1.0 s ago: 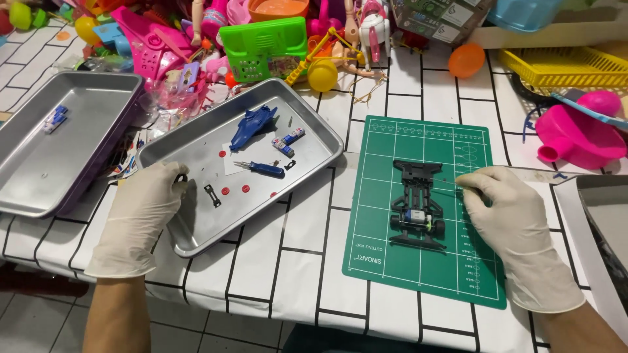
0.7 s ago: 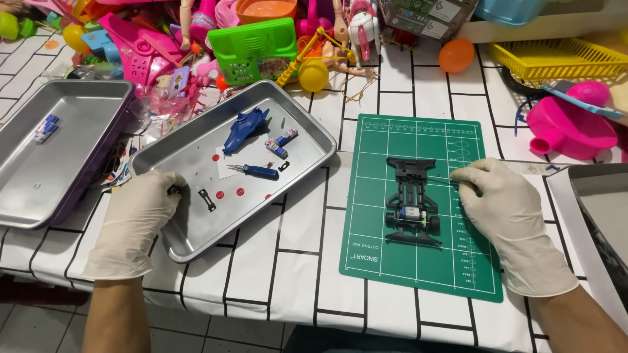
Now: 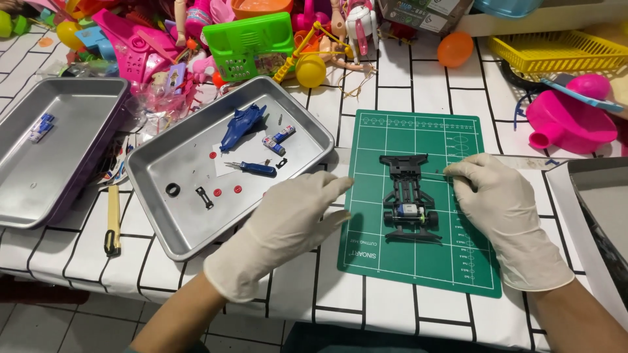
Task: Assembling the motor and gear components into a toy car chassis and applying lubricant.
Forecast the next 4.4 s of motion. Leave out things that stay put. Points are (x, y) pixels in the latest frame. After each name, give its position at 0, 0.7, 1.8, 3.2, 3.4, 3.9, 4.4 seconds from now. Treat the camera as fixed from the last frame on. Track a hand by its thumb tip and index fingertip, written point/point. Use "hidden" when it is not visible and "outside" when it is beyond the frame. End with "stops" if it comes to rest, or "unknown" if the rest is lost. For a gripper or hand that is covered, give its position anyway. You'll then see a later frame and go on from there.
blue and white AA battery: (274, 146) (274, 146) (274, 146) hidden (276, 132) (406, 194) (441, 183)
black wheel with metal axle: (439, 174) hidden (463, 157) stops
left hand: (351, 218)/(351, 183) (391, 194)/(388, 158) (391, 199)/(388, 162) (280, 148)/(272, 129) (284, 139)/(277, 108) (405, 213)/(415, 167) (409, 205)/(410, 150)
right hand: (459, 177)/(447, 173) (470, 168)/(465, 159) (483, 154)/(496, 115) (452, 180)/(445, 170) (456, 178)/(449, 168) (426, 205)/(433, 175) (437, 189)/(450, 163)

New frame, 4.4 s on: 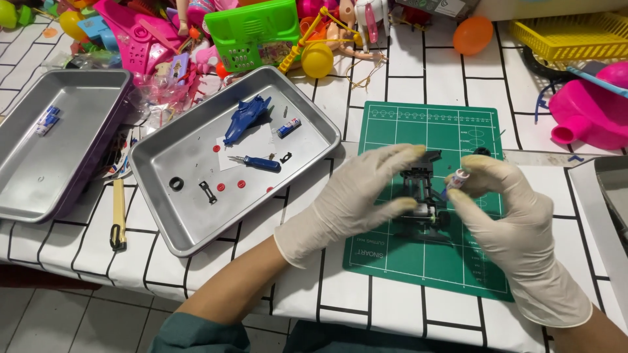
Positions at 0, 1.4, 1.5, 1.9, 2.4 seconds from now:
blue and white AA battery: (454, 183) (421, 188) (420, 186) (418, 183) (417, 182)
left hand: (418, 205)/(421, 147) (404, 262)/(404, 167) stops
right hand: (449, 189)/(465, 162) (420, 203)/(425, 194) (419, 203)/(421, 192) stops

